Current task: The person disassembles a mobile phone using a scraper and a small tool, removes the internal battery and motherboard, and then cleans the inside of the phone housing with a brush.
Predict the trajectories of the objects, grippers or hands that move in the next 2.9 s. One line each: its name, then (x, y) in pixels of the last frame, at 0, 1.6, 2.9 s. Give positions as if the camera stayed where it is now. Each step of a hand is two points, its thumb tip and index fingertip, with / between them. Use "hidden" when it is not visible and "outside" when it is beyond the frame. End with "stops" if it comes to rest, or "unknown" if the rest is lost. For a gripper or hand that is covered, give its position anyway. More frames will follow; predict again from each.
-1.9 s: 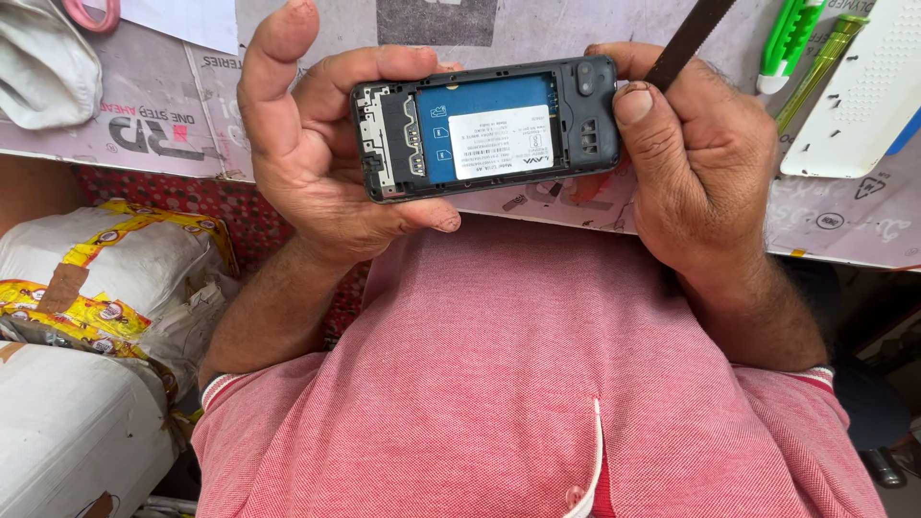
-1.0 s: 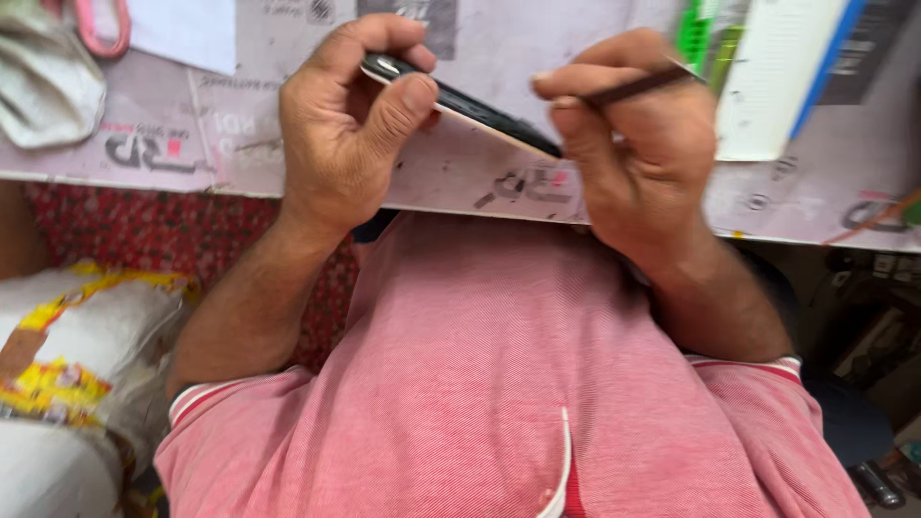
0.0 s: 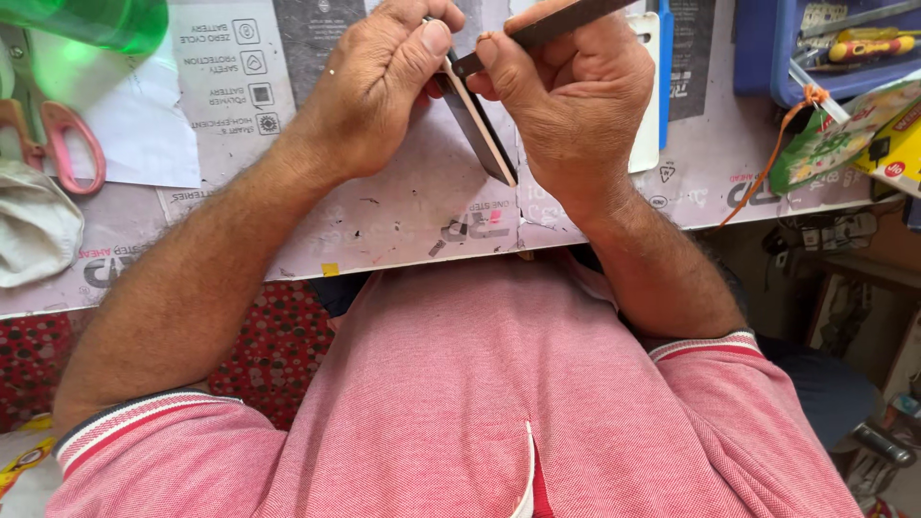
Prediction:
flat metal scraper blade: (554, 26) (547, 86) (583, 72)
left hand: (454, 12)/(475, 12) (461, 35)/(456, 53) (437, 42)/(429, 74)
right hand: (493, 39)/(514, 33) (472, 80)/(481, 74) (502, 80)/(512, 71)

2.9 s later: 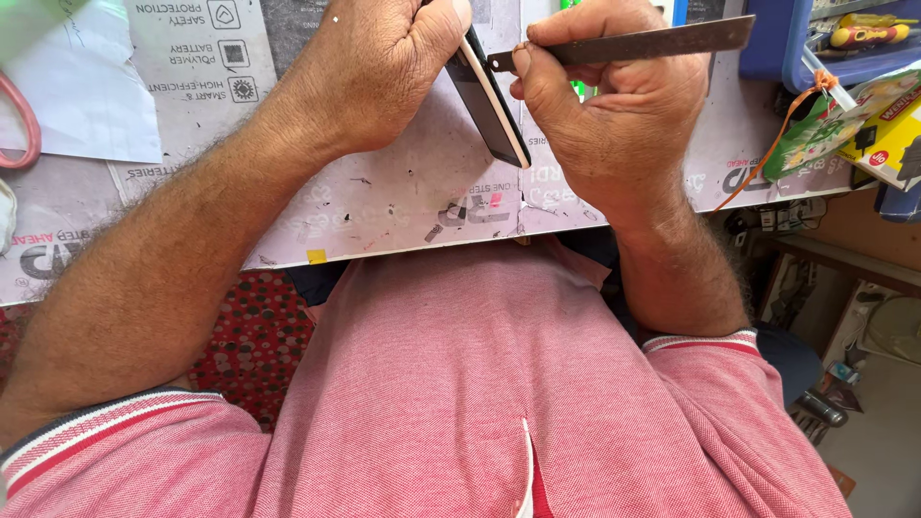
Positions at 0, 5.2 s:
flat metal scraper blade: (622, 46) (622, 215)
right hand: (528, 49)/(543, 39) (554, 167)/(574, 160)

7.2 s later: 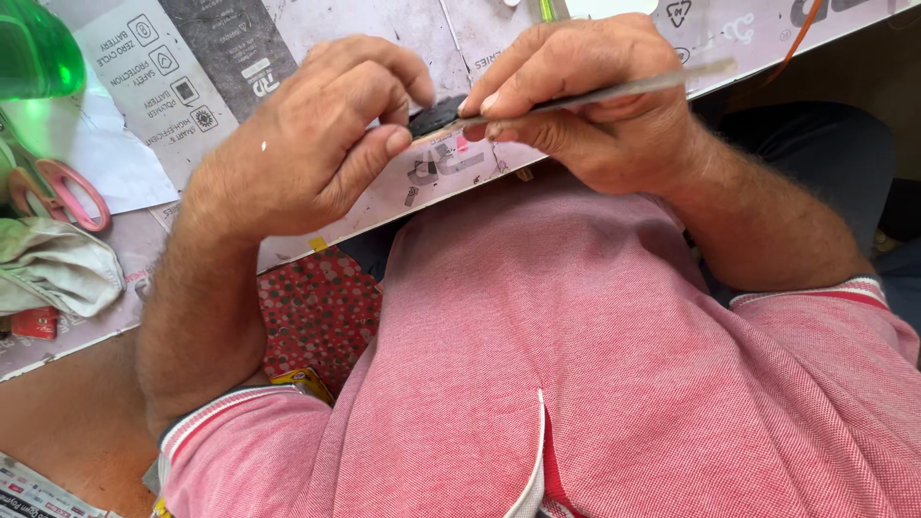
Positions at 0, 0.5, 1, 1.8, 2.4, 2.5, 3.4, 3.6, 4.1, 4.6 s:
black and white keypad phone: (430, 121) (402, 126) (395, 137) (386, 146) (391, 141) (391, 140) (392, 141) (393, 140) (391, 124) (418, 95)
flat metal scraper blade: (597, 95) (572, 104) (577, 107) (587, 144) (562, 172) (560, 175) (557, 175) (550, 183) (541, 195) (503, 124)
left hand: (405, 136)/(391, 122) (386, 148)/(391, 94) (389, 165)/(380, 102) (381, 177)/(354, 92) (399, 170)/(367, 96) (400, 168)/(367, 96) (403, 166)/(372, 97) (404, 163)/(375, 94) (399, 155)/(371, 78) (413, 113)/(412, 71)
right hand: (486, 139)/(497, 119) (460, 146)/(474, 123) (472, 156)/(475, 135) (473, 168)/(482, 143) (471, 169)/(477, 154) (469, 172)/(476, 158) (463, 173)/(471, 157) (456, 177)/(463, 160) (469, 164)/(456, 152) (457, 135)/(439, 124)

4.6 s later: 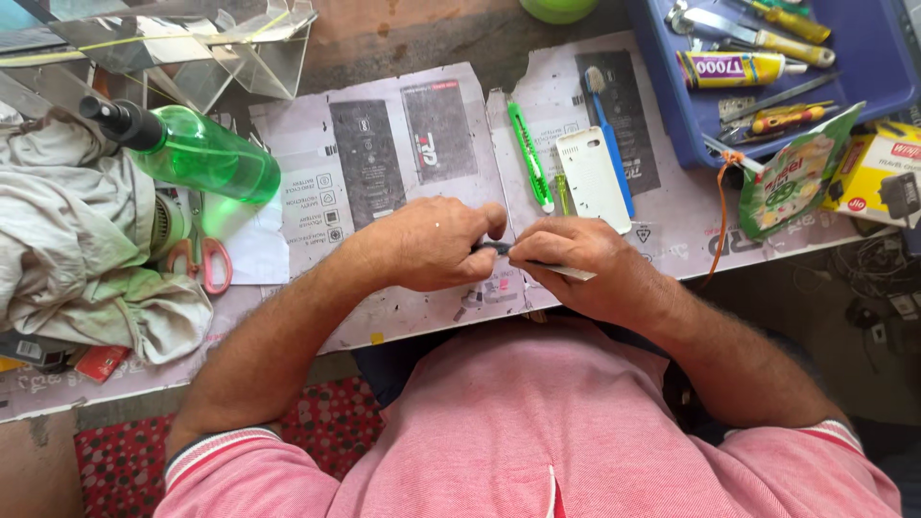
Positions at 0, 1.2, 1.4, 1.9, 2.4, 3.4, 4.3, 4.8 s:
black and white keypad phone: (491, 249) (487, 252) (483, 256) (475, 266) stops
flat metal scraper blade: (554, 268) (566, 319) (631, 269) (592, 278) (586, 285) (590, 309) (595, 277) (593, 288)
left hand: (488, 257)/(487, 237) (481, 259)/(484, 240) (473, 264)/(483, 241) (472, 285)/(478, 246) (472, 283)/(479, 240) (473, 274)/(483, 236) (479, 285)/(482, 231) (475, 282)/(482, 236)
right hand: (523, 270)/(517, 260) (519, 284)/(523, 277) (552, 273)/(558, 262) (528, 279)/(539, 266) (527, 282)/(535, 270) (530, 278)/(539, 273) stops

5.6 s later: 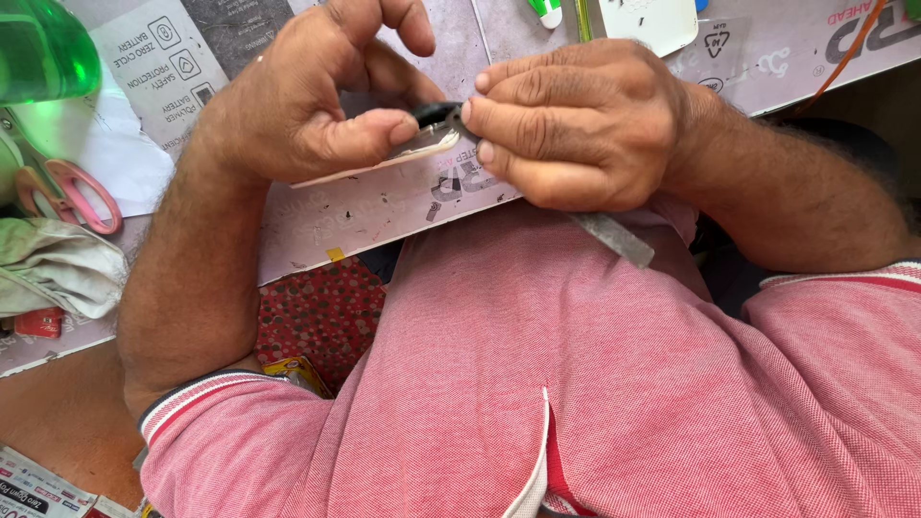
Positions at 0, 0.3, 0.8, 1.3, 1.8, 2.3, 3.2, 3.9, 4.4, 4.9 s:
black and white keypad phone: (414, 132) (415, 133) (416, 138) (405, 109) (354, 95) (322, 73) (302, 67) (284, 46) (293, 64) (295, 60)
flat metal scraper blade: (578, 214) (614, 166) (611, 114) (594, 152) outside outside outside outside outside outside
left hand: (409, 145)/(412, 47) (400, 151)/(406, 47) (392, 155)/(411, 79) (374, 113)/(413, 78) (291, 6)/(394, 21) outside outside outside outside outside
right hand: (478, 155)/(499, 146) (505, 149)/(512, 136) (496, 133)/(512, 113) (489, 124)/(491, 109) (486, 32)/(494, 10) outside outside (387, 35)/(391, 20) (388, 31)/(393, 15) (389, 46)/(395, 30)

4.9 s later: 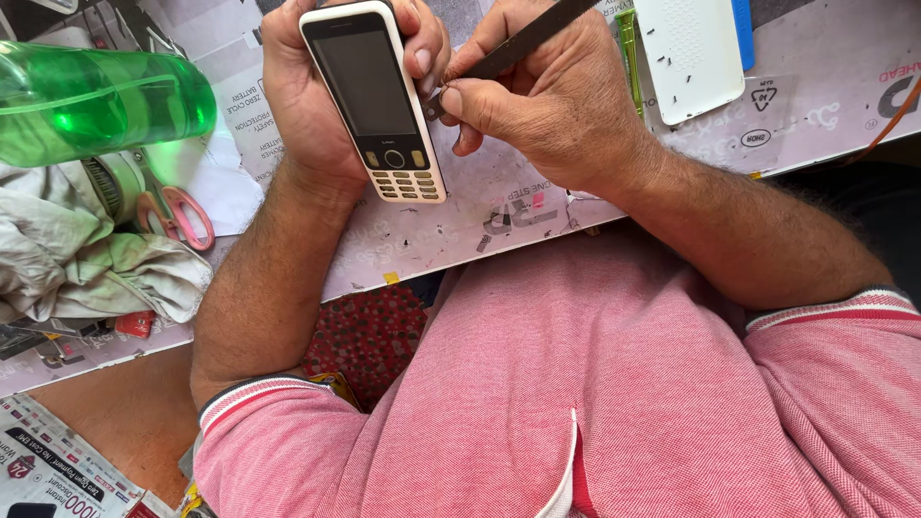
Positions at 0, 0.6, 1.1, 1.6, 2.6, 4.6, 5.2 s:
black and white keypad phone: (374, 104) (368, 89) (394, 55) (389, 72) (396, 38) (351, 39) (382, 54)
flat metal scraper blade: (530, 37) (519, 13) outside outside outside outside hidden
left hand: outside/(414, 49) outside/(384, 35) outside outside/(400, 25) outside outside outside
right hand: (453, 95)/(459, 82) (464, 98)/(474, 56) (565, 84)/outside (576, 96)/(593, 46) (868, 66)/(848, 4) outside (478, 48)/(474, 3)

